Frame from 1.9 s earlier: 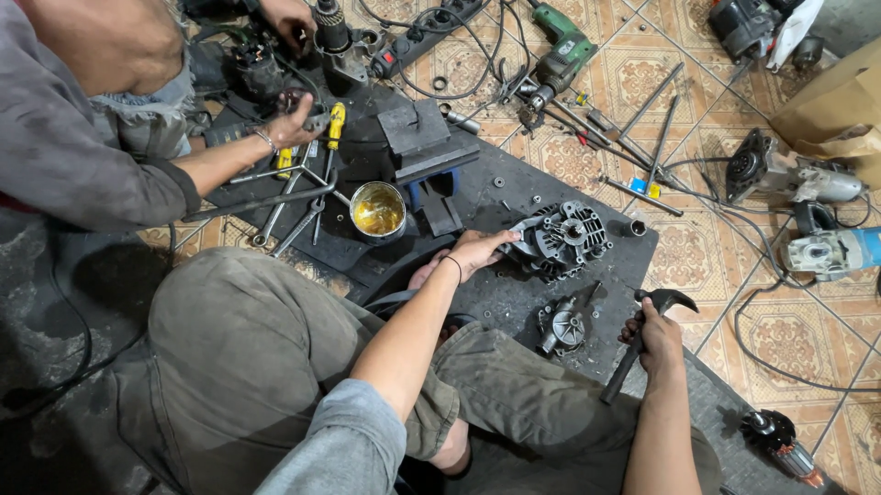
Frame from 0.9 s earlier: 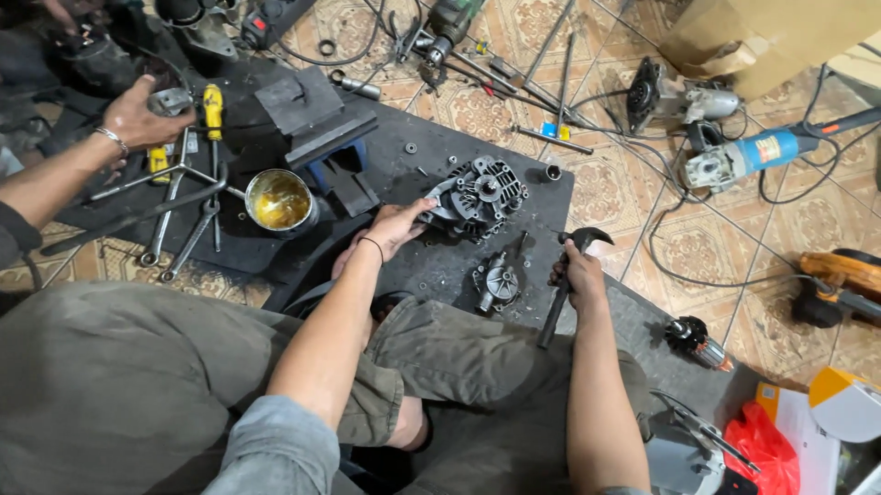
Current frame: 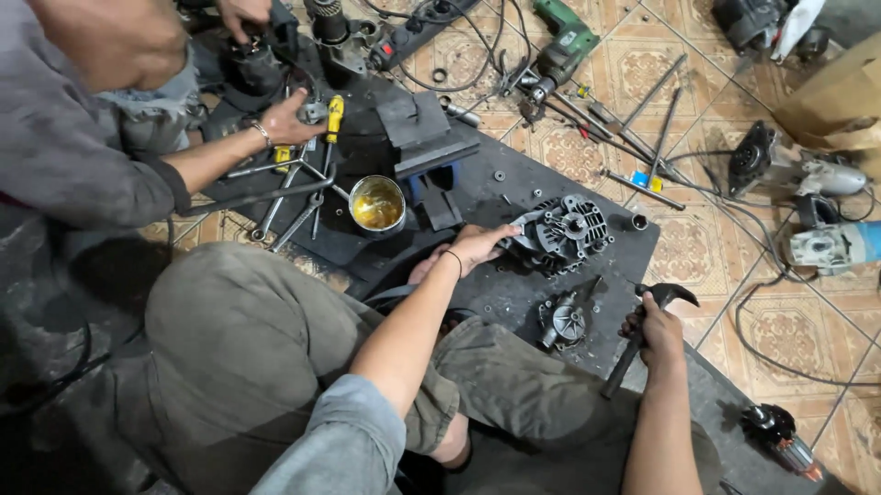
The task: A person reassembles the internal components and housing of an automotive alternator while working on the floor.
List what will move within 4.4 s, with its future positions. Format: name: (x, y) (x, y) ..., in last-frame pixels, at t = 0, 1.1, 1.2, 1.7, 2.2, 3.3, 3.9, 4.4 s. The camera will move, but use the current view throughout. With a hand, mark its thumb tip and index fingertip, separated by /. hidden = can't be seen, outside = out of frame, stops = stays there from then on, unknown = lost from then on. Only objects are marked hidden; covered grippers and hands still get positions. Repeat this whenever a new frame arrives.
claw hammer with black handle: (639, 336) (636, 334) (637, 332) (640, 321) (609, 290) (612, 289) (650, 313) (622, 303)
right hand: (650, 293)/(639, 309) (646, 292)/(636, 310) (647, 290)/(635, 309) (658, 273)/(638, 292) (608, 241)/(602, 263) (606, 245)/(604, 268) (643, 296)/(641, 303) (604, 301)/(638, 286)

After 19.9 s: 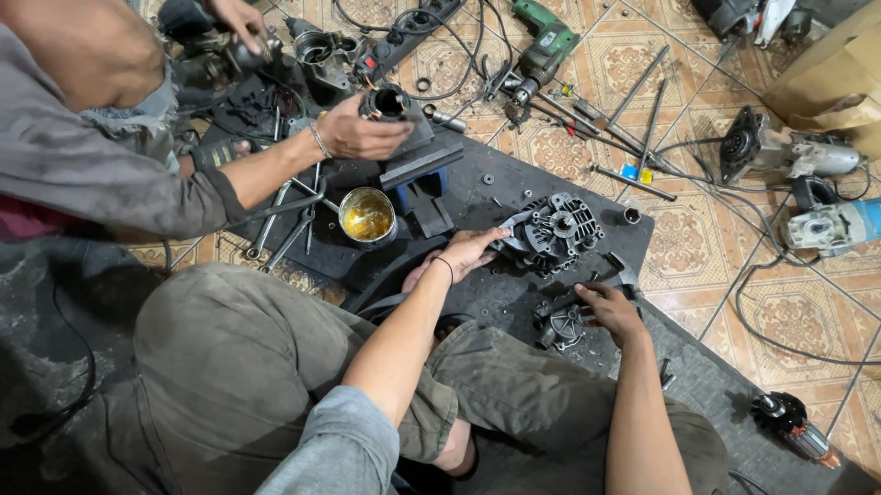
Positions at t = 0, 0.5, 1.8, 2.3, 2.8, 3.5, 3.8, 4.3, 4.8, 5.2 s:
left hand: (511, 228)/(498, 235) (511, 227)/(497, 235) (508, 228)/(492, 235) (508, 225)/(492, 234) (506, 226)/(490, 234) (506, 215)/(493, 227) (516, 202)/(484, 194) (477, 242)/(472, 207) (516, 241)/(485, 234) (504, 235)/(491, 240)

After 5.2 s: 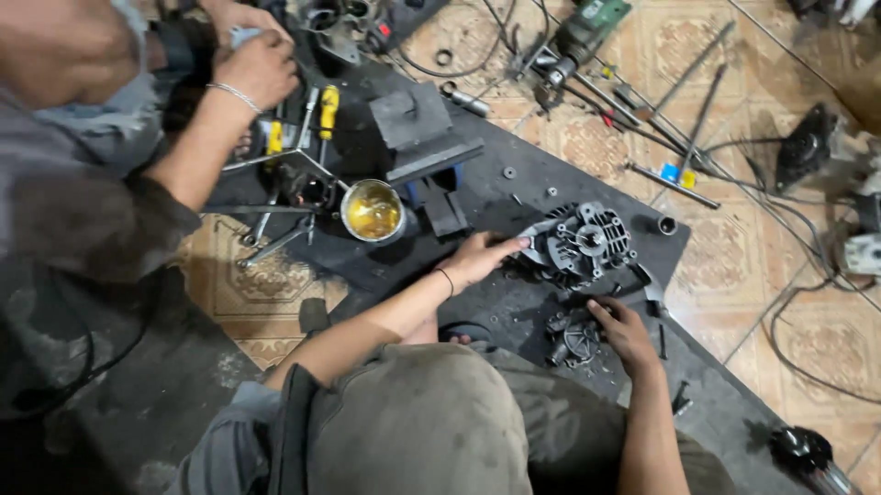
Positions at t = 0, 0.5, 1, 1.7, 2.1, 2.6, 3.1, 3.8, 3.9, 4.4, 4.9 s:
claw hammer with black handle: (608, 301) (611, 303) (611, 307) (612, 311) (610, 305) (610, 306) (616, 310) (619, 324) stops
small round metal pump housing: (574, 340) (574, 340) (574, 340) (574, 340) (574, 340) (574, 340) (574, 340) (556, 330) (554, 330) (609, 322) (677, 365)
left hand: (524, 244)/(509, 245) (516, 255)/(505, 236) (511, 266)/(503, 240) (505, 275)/(505, 245) (498, 281)/(502, 252) (499, 295)/(509, 267) (488, 296)/(507, 270) (485, 290)/(497, 261) stops
right hand: (590, 298)/(595, 301) (590, 302)/(596, 303) (590, 305)/(593, 305) (590, 306)/(593, 305) (593, 304)/(596, 304) (588, 302)/(590, 303) (597, 299)/(596, 305) (532, 345)/(578, 307) (535, 343)/(577, 307) (586, 316)/(611, 303) (730, 392)/(680, 300)

